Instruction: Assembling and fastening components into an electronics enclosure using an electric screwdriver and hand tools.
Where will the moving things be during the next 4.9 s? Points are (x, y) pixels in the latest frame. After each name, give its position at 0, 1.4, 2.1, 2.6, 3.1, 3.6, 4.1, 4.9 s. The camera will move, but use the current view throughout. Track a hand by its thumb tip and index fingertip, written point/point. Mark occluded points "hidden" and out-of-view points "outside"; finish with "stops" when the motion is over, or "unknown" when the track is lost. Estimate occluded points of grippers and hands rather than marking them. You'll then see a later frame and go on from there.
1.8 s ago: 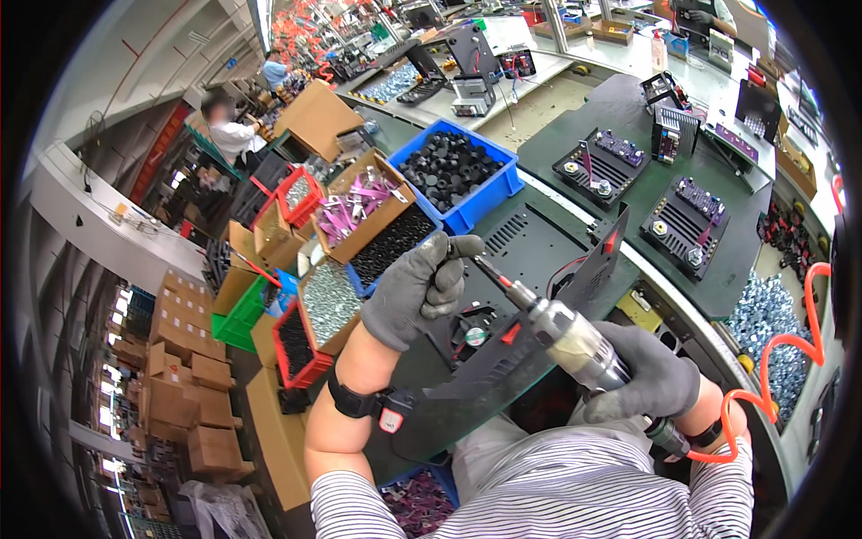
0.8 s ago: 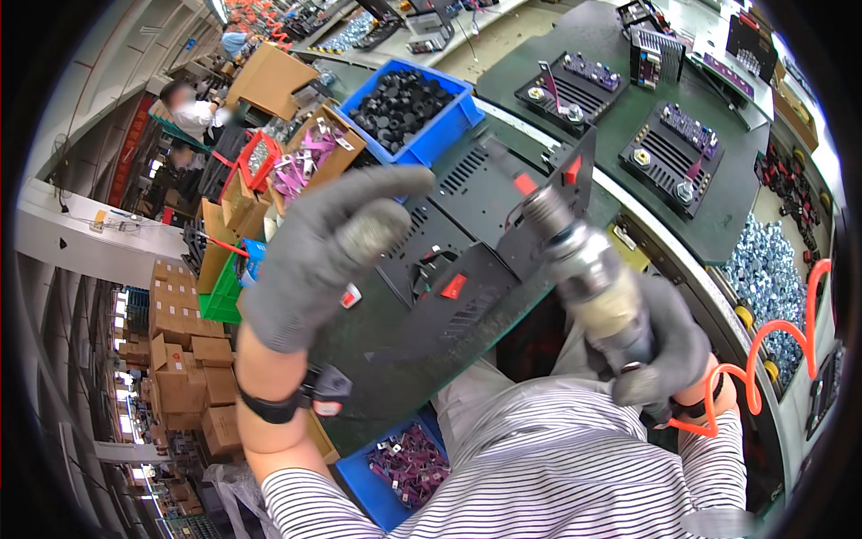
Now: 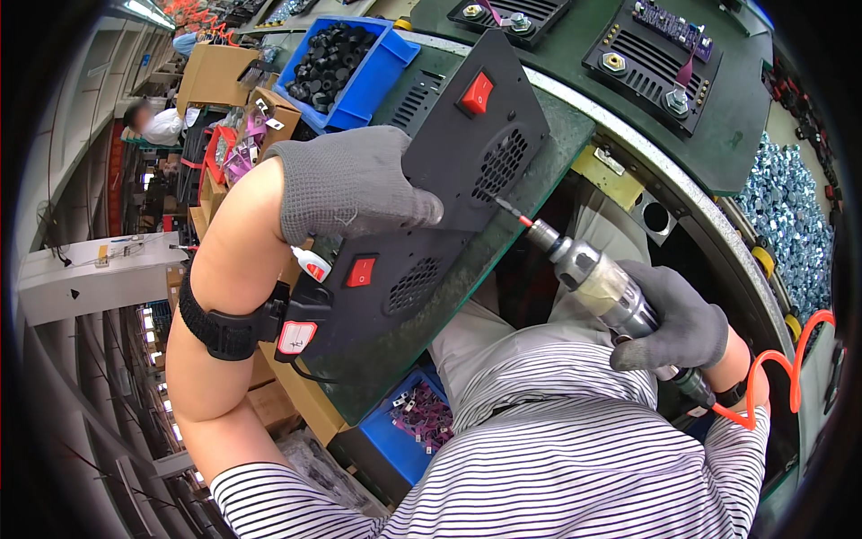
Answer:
pneumatic screwdriver: (606, 291) (595, 316) (591, 340) (603, 286) (586, 282) (598, 305) (606, 325) (596, 348)
left hand: (426, 211)/(406, 187) (463, 289)/(494, 286) (469, 252)/(510, 259) (464, 340)/(462, 297) (453, 180)/(400, 197) (381, 342)/(410, 309) (473, 285)/(500, 272) (477, 264)/(504, 266)
right hand: (614, 365)/(597, 297) (595, 386)/(586, 308) (592, 404)/(582, 333) (600, 346)/(595, 291) (584, 331)/(573, 285) (597, 366)/(585, 297) (606, 392)/(595, 315) (598, 414)/(579, 338)

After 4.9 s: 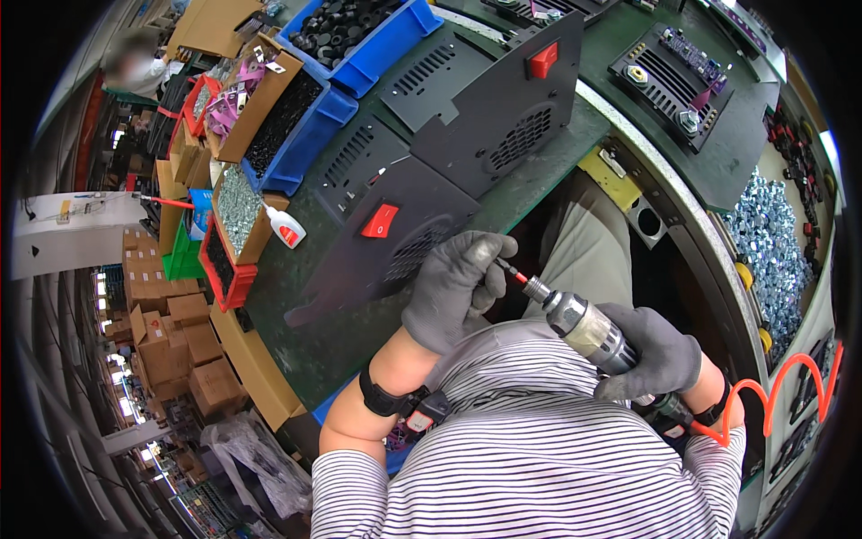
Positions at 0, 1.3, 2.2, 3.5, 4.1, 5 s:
pneumatic screwdriver: (597, 337) (632, 227) (605, 263) (614, 268) (598, 318) (569, 362)
black L-shaped chassis with red switch: (498, 116) (517, 107) (548, 93) (530, 113) (521, 113) (521, 113)
left hand: (486, 238)/(510, 245) (509, 128)/(447, 129) (558, 130)/(485, 128) (535, 93)/(487, 97) (455, 276)/(483, 273) (458, 280)/(474, 305)
right hand: (599, 402)/(578, 326) (628, 279)/(617, 220) (604, 320)/(592, 260) (613, 332)/(598, 266) (589, 384)/(582, 310) (570, 426)/(549, 352)

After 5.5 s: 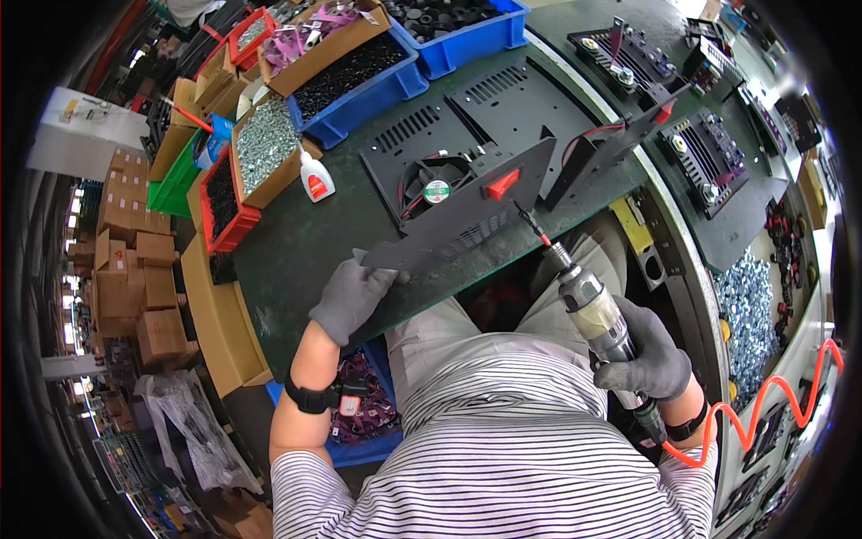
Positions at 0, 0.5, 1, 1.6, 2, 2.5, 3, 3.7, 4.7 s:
pneumatic screwdriver: (601, 321) (620, 290) (636, 292) (652, 301) (655, 305) (654, 303) (644, 291) (546, 351) (507, 355)
black cooling fan: (436, 191) (436, 191) (430, 177) (463, 169) (470, 188) (478, 204) (465, 205) (457, 215) (457, 215)
left hand: (401, 265)/(402, 266) (425, 236)/(414, 229) (413, 212)/(422, 190) (466, 197)/(466, 200) (497, 179)/(494, 188) (513, 185)/(490, 206) (491, 182)/(484, 187) (365, 243)/(392, 226) (384, 262)/(416, 269)
right hand: (593, 391)/(583, 318) (617, 350)/(606, 291) (634, 353)/(625, 293) (645, 369)/(638, 304) (650, 365)/(642, 299) (649, 365)/(640, 303) (632, 359)/(633, 290) (550, 409)/(531, 348) (507, 418)/(493, 353)

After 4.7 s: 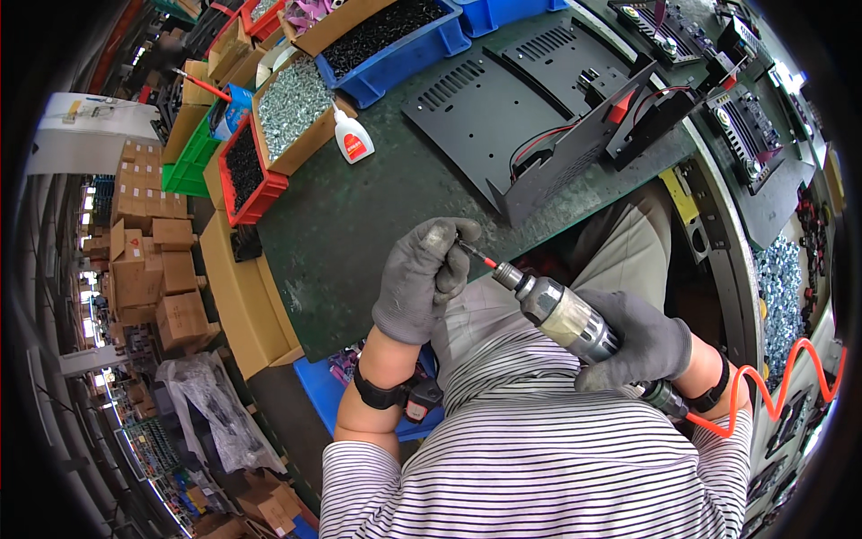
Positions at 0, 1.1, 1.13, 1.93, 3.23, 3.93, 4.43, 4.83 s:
pneumatic screwdriver: (575, 325) (639, 324) (635, 322) (624, 313) (582, 310) (556, 308) (557, 313) (560, 318)
black L-shaped chassis with red switch: (550, 164) (536, 142) (535, 140) (528, 139) (551, 160) stops
left hand: (441, 223)/(474, 232) (522, 225)/(504, 207) (522, 225)/(504, 207) (522, 224)/(506, 200) (412, 198)/(435, 176) (427, 228)/(440, 194) (429, 226)/(442, 200) (441, 232)/(444, 205)
right hand: (576, 394)/(557, 324) (639, 401)/(621, 313) (636, 398)/(618, 313) (624, 387)/(602, 310) (584, 373)/(568, 307) (559, 377)/(540, 306) (558, 379)/(542, 310) (562, 384)/(547, 316)

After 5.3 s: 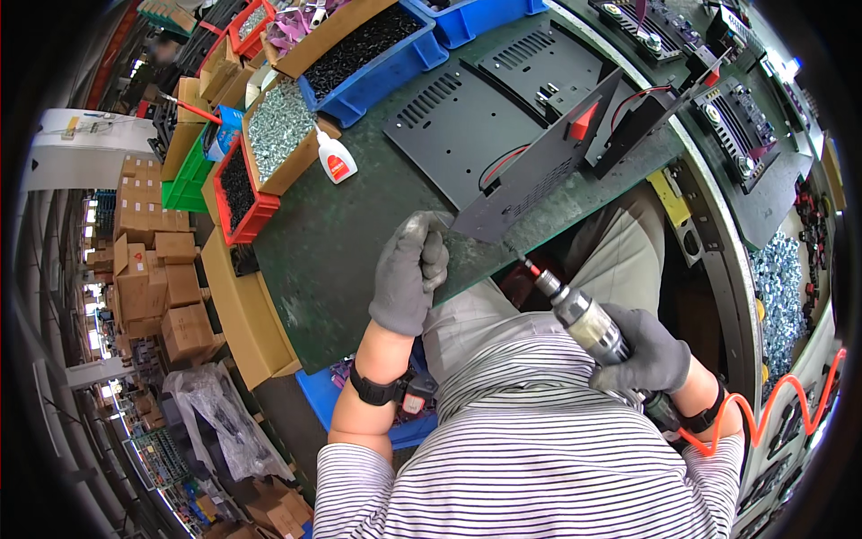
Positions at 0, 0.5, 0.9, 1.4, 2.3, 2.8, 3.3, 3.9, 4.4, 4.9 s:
pneumatic screwdriver: (594, 330) (592, 311) (588, 303) (572, 321) (577, 338) (641, 276) (643, 258) (637, 275) (686, 297) (730, 295)
black L-shaped chassis with red switch: (532, 164) (528, 162) (518, 161) (528, 165) (528, 165) (505, 170) (497, 180) (509, 163) stops
left hand: (416, 217)/(443, 218) (467, 210)/(469, 205) (447, 213)/(458, 203) (430, 233)/(447, 220) (453, 259)/(477, 259) (472, 160)/(501, 152) (480, 207)/(490, 174) (427, 67)/(448, 81) (398, 82)/(364, 53) (402, 151)/(398, 122)
right hand: (589, 392)/(578, 323) (581, 366)/(573, 315) (578, 359)/(574, 309) (573, 385)/(561, 320) (585, 399)/(567, 327) (623, 335)/(618, 279) (625, 320)/(610, 267) (624, 332)/(616, 282) (662, 346)/(659, 311) (719, 279)/(707, 282)

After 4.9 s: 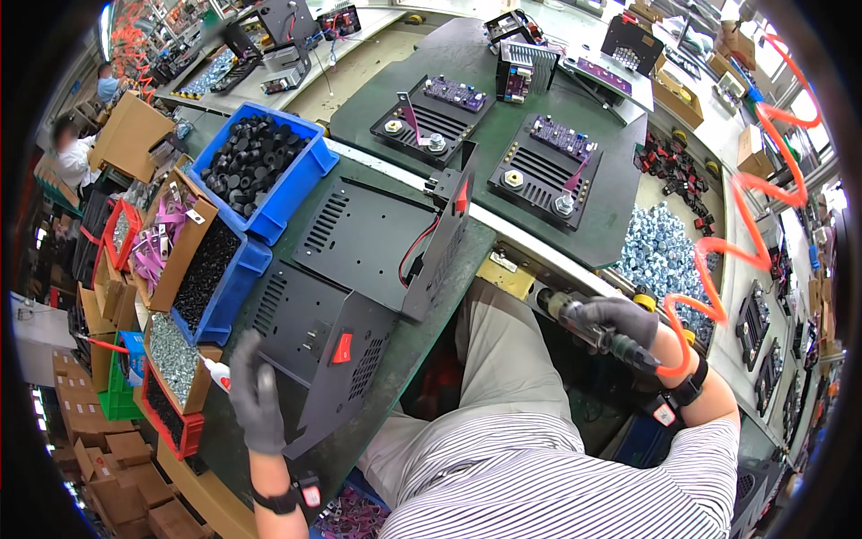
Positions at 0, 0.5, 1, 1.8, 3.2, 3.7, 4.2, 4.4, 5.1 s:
pneumatic screwdriver: (595, 331) (560, 280) (566, 293) (566, 293) (566, 293) (566, 293) (566, 293) (566, 293) hidden
black L-shaped chassis with red switch: (424, 243) (424, 243) (424, 243) (323, 227) (318, 299) (347, 297) stops
black L-shaped chassis with red switch: (334, 353) (335, 357) (256, 444) (258, 469) (251, 492) (249, 454) stops
black vented panel with purple circuit board: (545, 170) (545, 170) (545, 170) (545, 170) (545, 170) (545, 170) (558, 181) (653, 197) (237, 293)
left hand: (265, 371)/(255, 339) (340, 445)/(314, 398) (185, 465)/(180, 435) (282, 484)/(248, 469) (285, 491)/(261, 490) (264, 473)/(241, 473) (262, 468)/(238, 466) stops
right hand: (584, 317)/(577, 321) (586, 265)/(579, 276) (519, 365)/(515, 348) (403, 201)/(415, 148) (276, 354)/(257, 327) (691, 191)/(687, 178) (597, 201)/(593, 200) (665, 226)/(656, 217) (335, 221)/(295, 161)

